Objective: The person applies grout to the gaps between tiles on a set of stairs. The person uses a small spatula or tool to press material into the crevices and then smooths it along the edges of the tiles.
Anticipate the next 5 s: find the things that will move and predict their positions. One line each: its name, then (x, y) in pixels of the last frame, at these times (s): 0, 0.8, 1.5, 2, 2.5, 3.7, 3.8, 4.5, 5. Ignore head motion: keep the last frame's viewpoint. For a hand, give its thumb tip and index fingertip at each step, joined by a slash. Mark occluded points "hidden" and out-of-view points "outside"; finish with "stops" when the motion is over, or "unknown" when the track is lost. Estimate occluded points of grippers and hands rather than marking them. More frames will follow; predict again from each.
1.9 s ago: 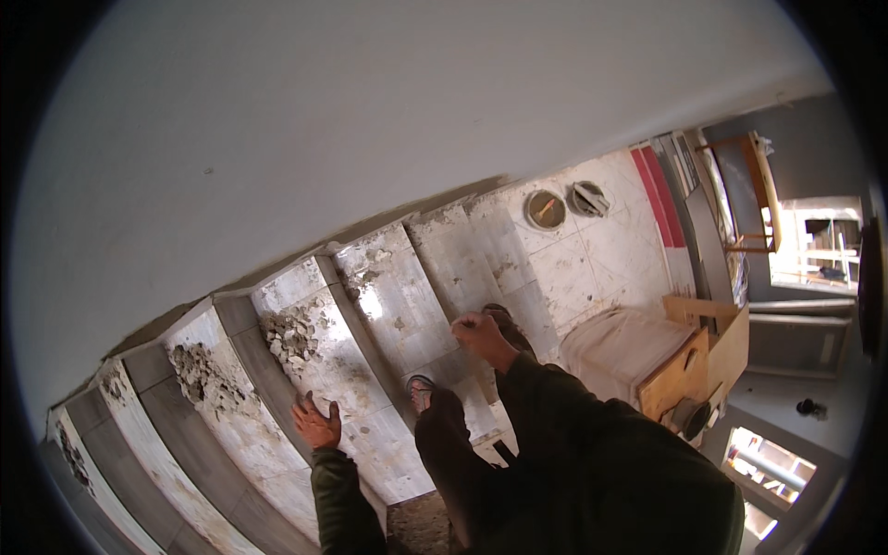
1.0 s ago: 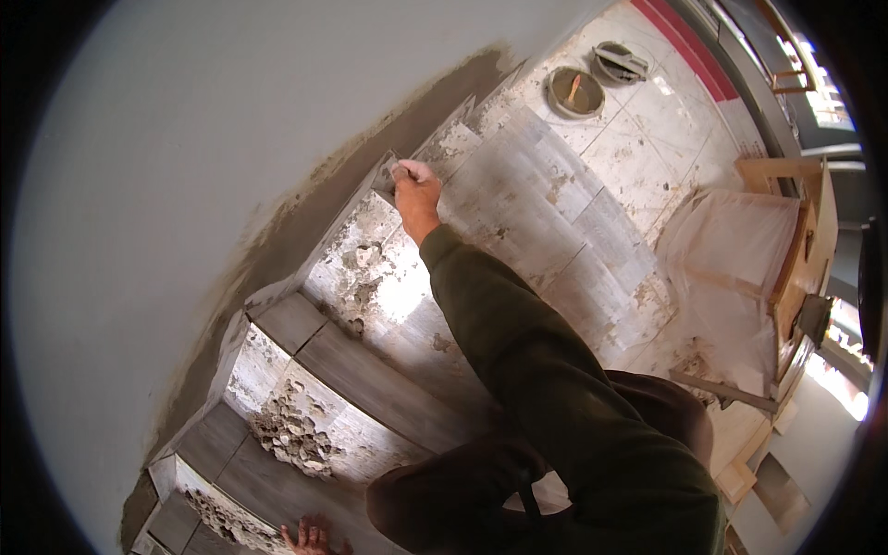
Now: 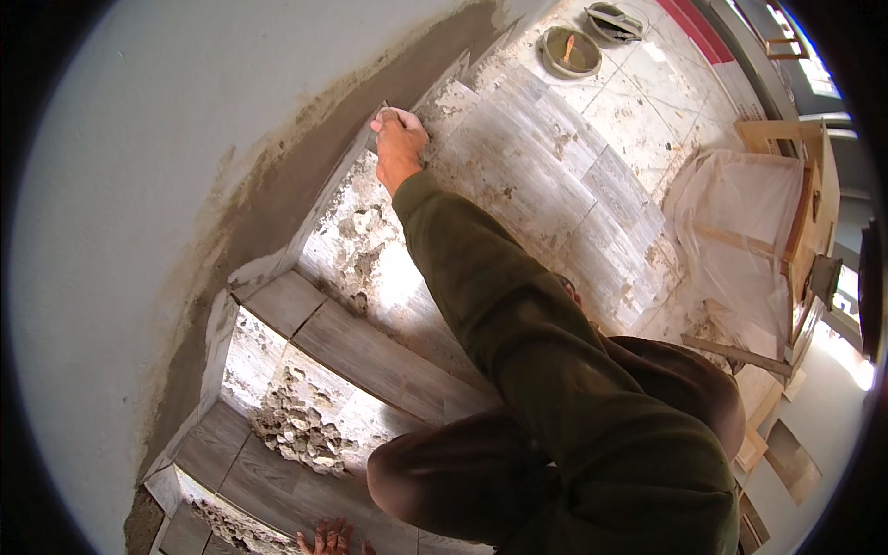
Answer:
small thin metal tool: (386, 105) (385, 105) (386, 105) (380, 114) (375, 126) (357, 155) (356, 156) (348, 167) (341, 174)
right hand: (386, 113)/(384, 110) (383, 109)/(383, 108) (380, 112)/(384, 105) (375, 121)/(379, 112) (368, 133)/(370, 125) (350, 159)/(351, 150) (349, 160)/(350, 151) (343, 172)/(344, 164) (337, 181)/(338, 173)

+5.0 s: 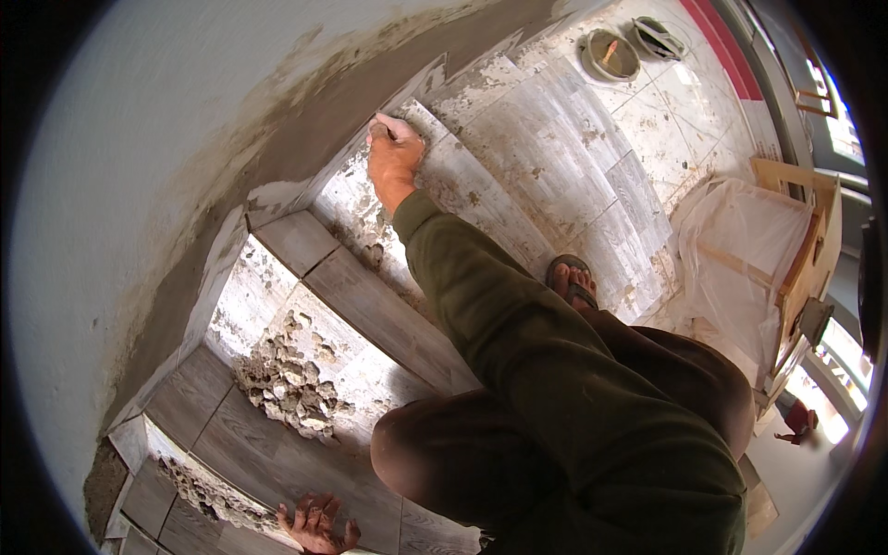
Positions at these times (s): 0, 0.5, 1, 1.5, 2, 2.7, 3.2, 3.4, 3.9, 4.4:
small thin metal tool: (377, 119) (369, 125) (365, 131) (354, 144) (342, 155) (337, 162) (335, 163) (335, 162) (331, 166) (324, 174)
right hand: (374, 125)/(374, 118) (367, 130)/(369, 121) (361, 135)/(363, 128) (350, 149)/(353, 139) (342, 160)/(345, 150) (336, 165)/(339, 155) (334, 166)/(338, 156) (332, 165)/(336, 157) (330, 172)/(332, 161) (323, 178)/(325, 169)

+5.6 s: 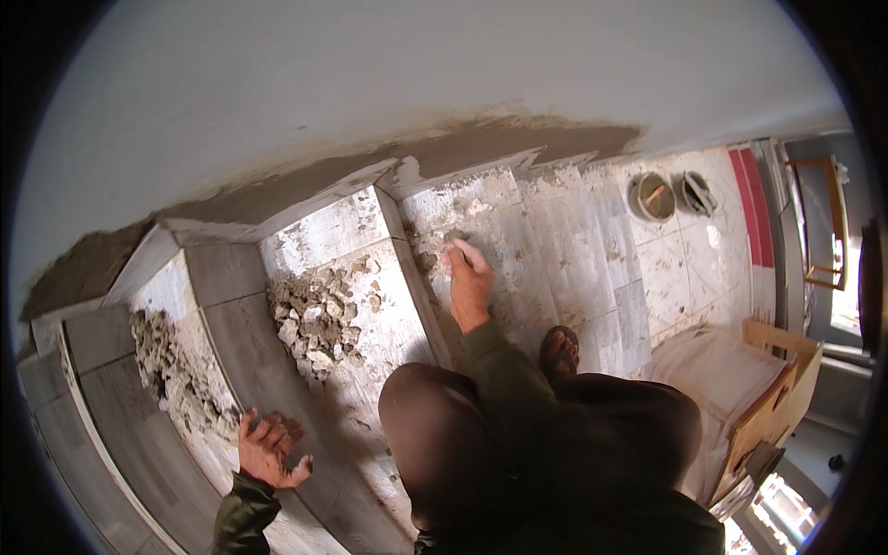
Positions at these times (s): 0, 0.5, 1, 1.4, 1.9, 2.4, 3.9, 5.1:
small thin metal tool: (451, 243) (453, 332) (473, 399) (479, 437) (515, 447) (474, 387) (441, 204) (413, 202)
left hand: (308, 458)/(298, 436) (381, 415)/(362, 373) (495, 401)/(507, 385) (505, 432)/(513, 415) (527, 452)/(528, 443) (445, 398)/(455, 375) (346, 308)/(317, 274) (333, 308)/(304, 272)
right hand: (448, 247)/(451, 240) (453, 345)/(457, 328) (546, 482)/(625, 435) (625, 490)/(687, 436) (529, 461)/(534, 449) (472, 430)/(478, 418) (436, 207)/(434, 204) (413, 199)/(410, 199)

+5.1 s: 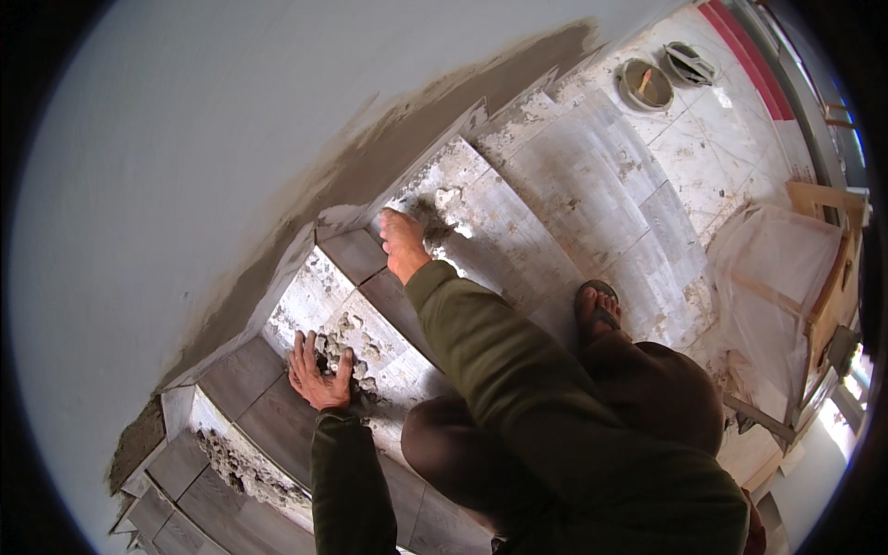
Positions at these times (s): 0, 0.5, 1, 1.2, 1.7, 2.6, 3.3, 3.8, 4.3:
right hand: (380, 210)/(380, 210) (382, 203)/(383, 206) (384, 200)/(386, 202) (383, 200)/(386, 201) (387, 191)/(393, 194) stops

